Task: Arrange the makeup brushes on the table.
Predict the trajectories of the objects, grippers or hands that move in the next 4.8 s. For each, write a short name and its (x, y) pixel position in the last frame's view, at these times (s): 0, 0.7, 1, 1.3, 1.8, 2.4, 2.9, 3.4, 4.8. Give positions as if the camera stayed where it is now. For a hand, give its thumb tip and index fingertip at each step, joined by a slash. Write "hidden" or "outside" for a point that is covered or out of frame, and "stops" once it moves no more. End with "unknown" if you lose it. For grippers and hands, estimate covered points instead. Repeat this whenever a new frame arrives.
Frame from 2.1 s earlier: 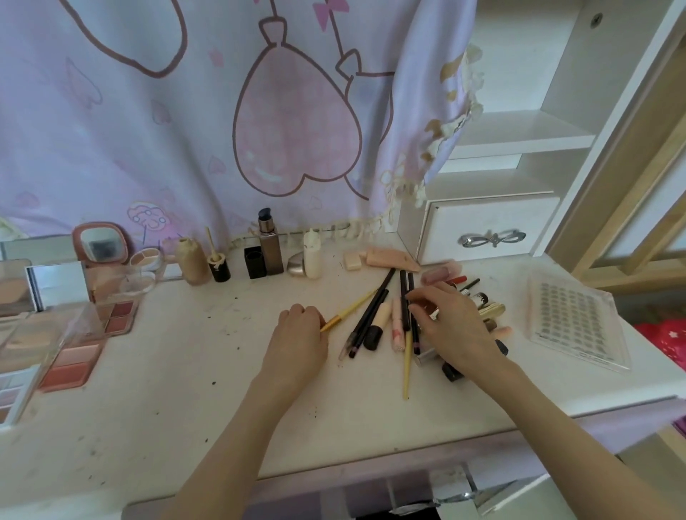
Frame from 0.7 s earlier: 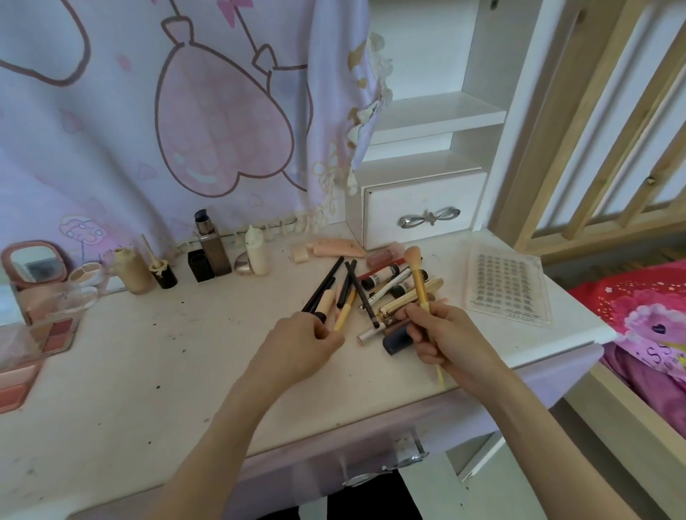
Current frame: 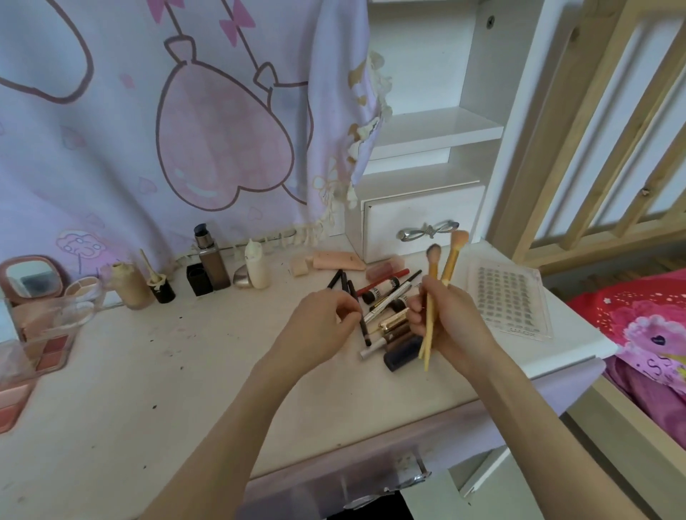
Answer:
large yellow makeup brush: (441, 294) (462, 306) (459, 301) (454, 250) (467, 297) (460, 307) (435, 297) (205, 332) (51, 412)
medium yellow makeup brush: (431, 306) (452, 315) (449, 308) (443, 250) (454, 289) (447, 294) (426, 281) (215, 311) (73, 391)
thin black and gold makeup brush: (405, 282) (405, 282) (401, 274) (416, 274) (447, 303) (443, 312) (418, 276) (204, 337) (28, 394)
thin yellow makeup brush: hidden hidden hidden hidden hidden (394, 301) (388, 278) (193, 336) (39, 388)
left hand: (358, 306)/(365, 306) (376, 294)/(373, 302) (366, 280)/(365, 288) (380, 242)/(387, 239) (387, 321)/(387, 312) (375, 306)/(370, 311) (364, 313)/(367, 324) (188, 390)/(191, 395) (71, 423)/(84, 385)
right hand: (417, 278)/(418, 291) (442, 291)/(432, 299) (437, 284)/(427, 295) (429, 253)/(422, 268) (441, 288)/(433, 304) (435, 298)/(430, 312) (406, 275)/(402, 291) (190, 327)/(185, 338) (112, 354)/(133, 335)

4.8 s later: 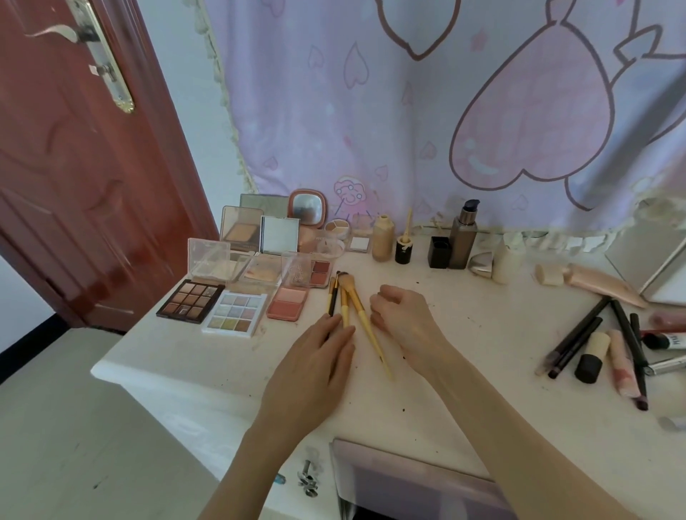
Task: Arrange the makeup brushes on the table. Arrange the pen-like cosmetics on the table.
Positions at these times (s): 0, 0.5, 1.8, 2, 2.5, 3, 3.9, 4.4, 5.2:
thin yellow makeup brush: (327, 300) (325, 303) (326, 315) stops
long black makeup pencil: (579, 329) (579, 329) (579, 329) (569, 327) (556, 305) (516, 284) (462, 337) (390, 343) (376, 350)
clear pencil cap: (546, 365) (546, 365) (547, 362) (548, 361) (512, 318) (503, 246) (375, 291) hidden hidden
left hand: (348, 340)/(353, 312) (332, 339)/(336, 312) (529, 357)/(522, 335) (556, 359)/(534, 347) (501, 308)/(498, 307) (481, 222)/(507, 236) (379, 273)/(380, 274) (373, 293)/(367, 287) (391, 285)/(393, 269)
right hand: (373, 294)/(380, 283) (367, 329)/(346, 299) (561, 344)/(548, 318) (565, 355)/(551, 321) (570, 359)/(571, 315) (537, 297)/(516, 307) (442, 309)/(432, 327) (390, 310)/(394, 312) (433, 310)/(421, 296)

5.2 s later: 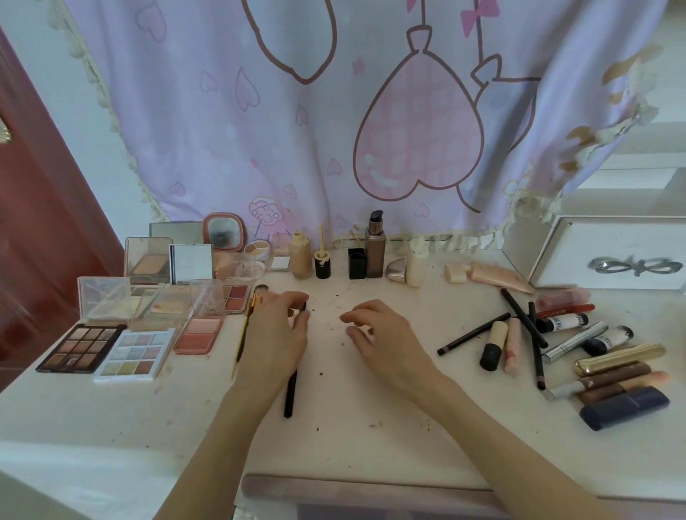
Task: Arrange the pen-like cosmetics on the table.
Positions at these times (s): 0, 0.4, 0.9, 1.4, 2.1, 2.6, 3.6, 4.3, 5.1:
long black makeup pencil: (294, 370) (297, 357) (297, 357) (297, 357) (297, 357) (297, 357) (298, 353) (314, 309) (352, 344)
black eyeliner with pink band: (473, 335) (467, 343) (498, 294) (485, 309) (421, 336) (389, 328) (331, 330) stops
slim black eyeliner cap: hidden hidden (508, 275) (442, 287) (378, 323) (312, 297) (309, 331) stops
beige lip gloss tube: (497, 333) (497, 333) (497, 333) (497, 333) (497, 333) (497, 333) (497, 333) (497, 333) (497, 316)
black lip gloss applicator cap: (490, 357) (490, 357) (490, 357) (490, 357) (490, 357) (490, 357) (490, 357) (490, 357) (431, 318)
left hand: (303, 302)/(305, 285) (446, 343)/(433, 328) (438, 321)/(441, 323) (433, 299)/(437, 283) (370, 312)/(383, 314) (299, 302)/(301, 300) (287, 330)/(294, 315) (340, 324)/(346, 300) (430, 314)/(431, 302)
right hand: (346, 321)/(336, 309) (468, 330)/(462, 324) (478, 306)/(473, 311) (457, 322)/(443, 324) (390, 333)/(392, 347) (384, 326)/(373, 329) (331, 336)/(318, 331) (398, 324)/(377, 316) (450, 315)/(439, 297)

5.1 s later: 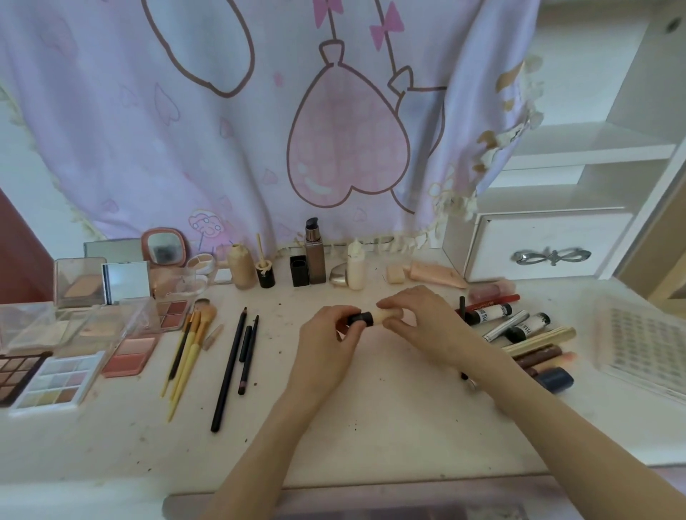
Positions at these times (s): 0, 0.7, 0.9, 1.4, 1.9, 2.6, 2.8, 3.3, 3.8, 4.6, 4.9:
beige lip gloss tube: (387, 315) (347, 308) (340, 312) (361, 312) (352, 310) (363, 308) (369, 304) (369, 302) (366, 304) (372, 294) (375, 293)
black lip gloss applicator cap: (360, 319) (321, 303) (316, 306) (346, 314) (329, 313) (341, 308) (342, 303) (341, 297) (338, 291) (351, 260) (347, 259)
left hand: (360, 316)/(362, 304) (315, 289)/(320, 295) (309, 290)/(314, 296) (335, 299)/(325, 324) (330, 280)/(340, 322) (340, 295)/(333, 310) (349, 309)/(341, 291) (346, 300)/(344, 295) (343, 294)/(343, 279) (359, 252)/(362, 247) (354, 251)/(354, 246)
right hand: (382, 315)/(373, 298) (356, 297)/(344, 313) (350, 302)/(339, 317) (363, 285)/(373, 326) (356, 299)/(371, 322) (370, 292)/(365, 318) (374, 291)/(367, 315) (373, 290)/(370, 316) (370, 299)/(359, 304) (366, 304)/(365, 296) (371, 304)/(370, 296)

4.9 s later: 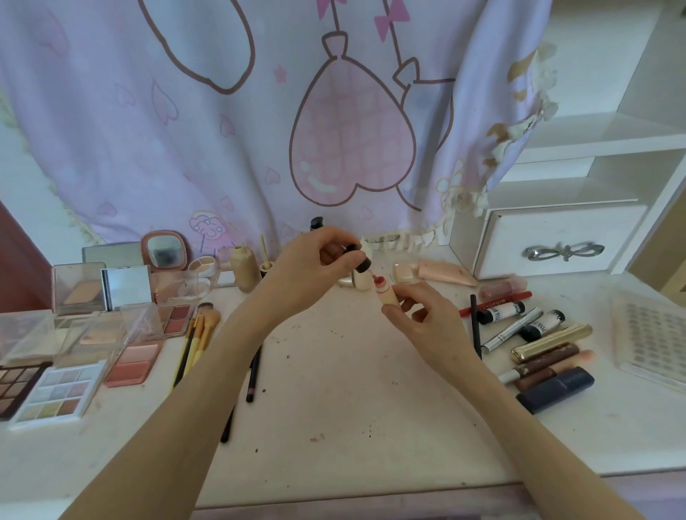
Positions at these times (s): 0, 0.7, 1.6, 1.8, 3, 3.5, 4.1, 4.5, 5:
beige lip gloss tube: (386, 294) (395, 283) (377, 287) stops
black lip gloss applicator cap: (358, 259) (338, 282) (360, 295) stops
pink lipstick cap: hidden hidden hidden hidden (383, 312) (378, 323) (430, 301) (436, 307) (437, 302)
left hand: (364, 251)/(364, 246) (330, 284)/(338, 277) (354, 295)/(356, 287) (354, 298)/(346, 278) (385, 320)/(396, 315) (390, 327)/(393, 317) (405, 335)/(399, 320) (400, 330)/(407, 325) (395, 323)/(400, 323)
right hand: (381, 305)/(381, 297) (389, 286)/(390, 297) (376, 277)/(377, 302) (379, 287)/(377, 292) (403, 338)/(402, 343) (396, 338)/(392, 344) (408, 311)/(404, 317) (414, 304)/(410, 317) (423, 294)/(412, 305)

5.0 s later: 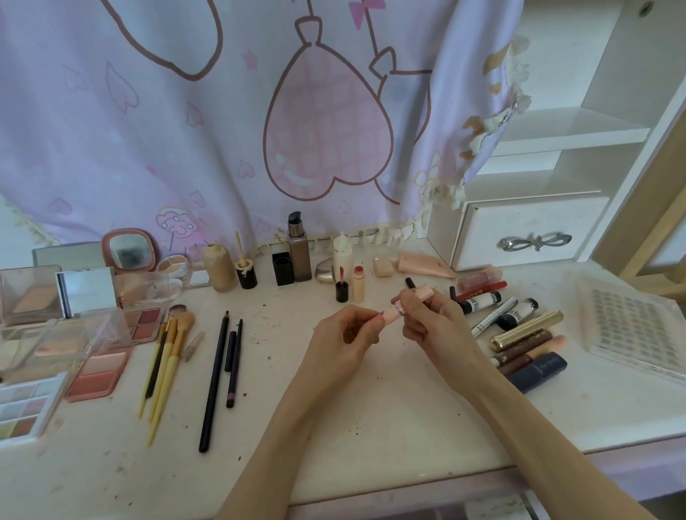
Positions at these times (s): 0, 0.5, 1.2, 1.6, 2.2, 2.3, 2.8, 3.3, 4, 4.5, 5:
pink lipstick: (384, 317) (375, 302) (389, 288) (391, 277) stops
pink lipstick cap: (419, 295) (419, 290) (412, 283) (407, 281) stops
plain black cosmetic pen: (409, 283) (409, 283) (409, 283) (409, 283) (409, 283) (430, 302) (458, 276) (387, 359) (381, 354) (396, 359) (381, 365)
short black pen cap: hidden hidden hidden hidden hidden hidden hidden hidden hidden (369, 337) (312, 337)
left hand: (378, 318)/(384, 318) (357, 313)/(364, 297) (386, 293)/(388, 297) (386, 279)/(381, 281) (388, 303)/(377, 282) (394, 315)/(391, 298) (403, 344)/(399, 311) (363, 322)/(373, 314) (351, 322)/(362, 309) (363, 327)/(369, 318) (303, 340)/(299, 343)
right hand: (405, 287)/(395, 299) (415, 288)/(409, 279) (407, 278)/(404, 286) (403, 272)/(402, 276) (417, 295)/(433, 290) (417, 297)/(435, 294) (453, 280)/(461, 292) (389, 345)/(386, 359) (368, 339)/(367, 357) (382, 354)/(382, 350) (379, 355)/(373, 356)

